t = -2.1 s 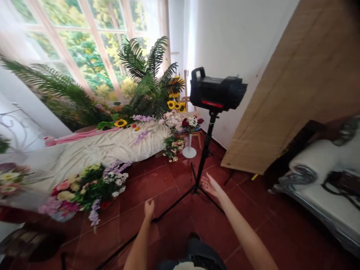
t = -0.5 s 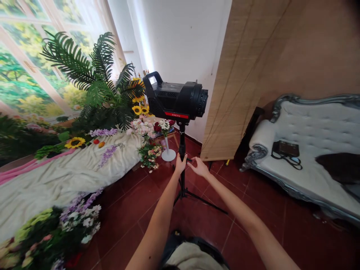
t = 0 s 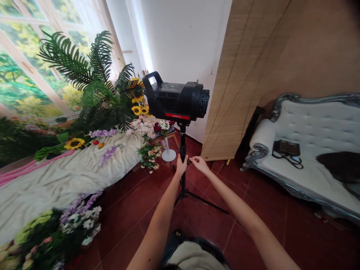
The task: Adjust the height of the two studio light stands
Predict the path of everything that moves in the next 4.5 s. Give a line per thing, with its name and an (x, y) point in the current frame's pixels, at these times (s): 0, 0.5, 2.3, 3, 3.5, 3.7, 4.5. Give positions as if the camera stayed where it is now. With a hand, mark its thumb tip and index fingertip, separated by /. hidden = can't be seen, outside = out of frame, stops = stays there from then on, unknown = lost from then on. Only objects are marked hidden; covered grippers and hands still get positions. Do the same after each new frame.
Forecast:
black tripod stand with ZHEYU studio light: (183, 140) (183, 140) (183, 112) stops
right hand: (190, 159)/(191, 162) (177, 156)/(182, 151) (185, 148)/(187, 137) (192, 160)/(193, 155) (193, 159)/(192, 164) stops

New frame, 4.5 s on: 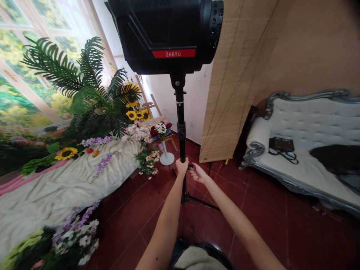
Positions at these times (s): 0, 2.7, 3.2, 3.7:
left hand: (187, 158)/(187, 161) outside outside unknown

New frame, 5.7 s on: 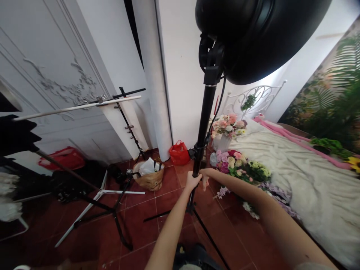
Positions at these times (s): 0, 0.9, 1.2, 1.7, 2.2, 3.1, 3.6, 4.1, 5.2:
black tripod stand with dome reflector lamp: (204, 124) (205, 122) (206, 121) (203, 122) (203, 122) (202, 124) (204, 126) (205, 123) (200, 151)
right hand: (195, 181)/(199, 179) (201, 179)/(201, 180) (198, 179)/(199, 179) (202, 179)/(199, 172) (198, 181)/(200, 177) (204, 209)/(204, 195) (190, 162)/(196, 153) (189, 156)/(194, 158) (189, 169)/(192, 171)

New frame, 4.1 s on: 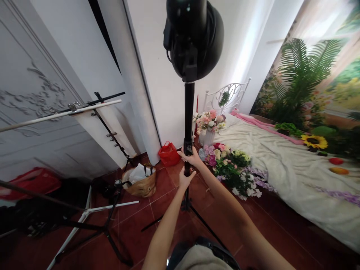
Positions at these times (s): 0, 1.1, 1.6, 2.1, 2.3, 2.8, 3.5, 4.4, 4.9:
black tripod stand with dome reflector lamp: (188, 120) (188, 147) (188, 153) stops
right hand: (178, 153)/(184, 154) (180, 166)/(184, 168) (182, 171)/(184, 170) (192, 186)/(193, 175) (191, 185)/(193, 174) (194, 175)/(191, 170) (193, 169)/(193, 169) (195, 172)/(193, 172) (196, 175)/(191, 171)

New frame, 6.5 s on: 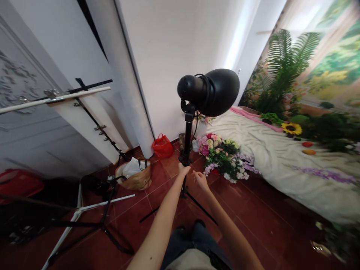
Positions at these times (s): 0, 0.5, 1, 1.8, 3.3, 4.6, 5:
black tripod stand with dome reflector lamp: (187, 139) (181, 132) hidden hidden hidden hidden hidden
left hand: (189, 167)/(188, 164) (191, 163)/(188, 162) (250, 210)/(247, 208) unknown

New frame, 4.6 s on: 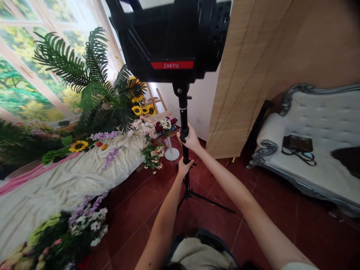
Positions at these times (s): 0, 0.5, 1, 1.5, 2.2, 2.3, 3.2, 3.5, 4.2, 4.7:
black tripod stand with ZHEYU studio light: (184, 120) (185, 141) stops
right hand: (177, 133)/(181, 129) (181, 151)/(183, 148) (181, 153)/(183, 149) (196, 170)/(195, 166) (199, 175)/(192, 167) (199, 173)/(192, 167) (195, 164)/(194, 166) stops

